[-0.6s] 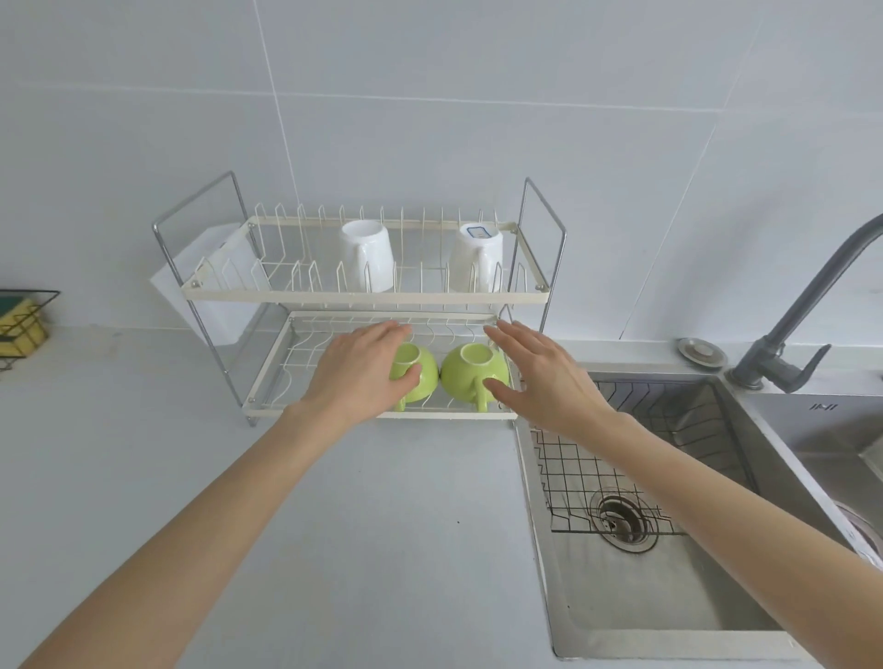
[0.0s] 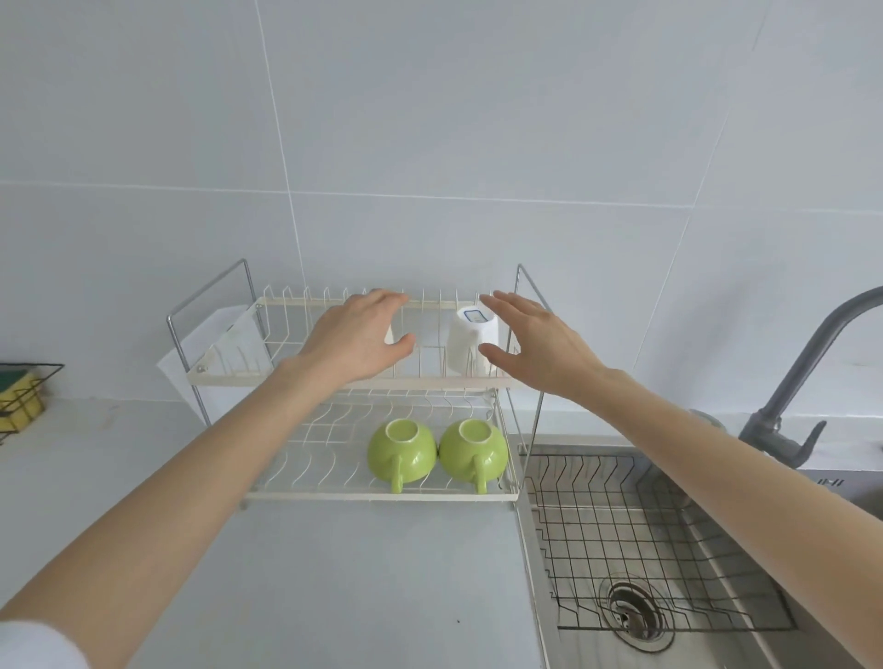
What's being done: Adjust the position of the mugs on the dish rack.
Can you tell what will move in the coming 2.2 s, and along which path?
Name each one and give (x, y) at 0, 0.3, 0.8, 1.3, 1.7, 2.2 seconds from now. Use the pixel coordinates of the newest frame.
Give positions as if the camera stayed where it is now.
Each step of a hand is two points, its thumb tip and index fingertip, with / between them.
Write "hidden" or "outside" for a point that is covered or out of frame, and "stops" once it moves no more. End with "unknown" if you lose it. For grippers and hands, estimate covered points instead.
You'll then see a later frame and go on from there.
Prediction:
plain white mug: (369, 339) (369, 339) (382, 337) (426, 336) stops
left hand: (412, 328)/(407, 286) (391, 309)/(384, 275) (395, 326)/(390, 298) (439, 324)/(433, 297) stops
right hand: (481, 338)/(478, 285) (465, 314)/(465, 277) (462, 331)/(459, 303) (471, 329)/(469, 299) stops

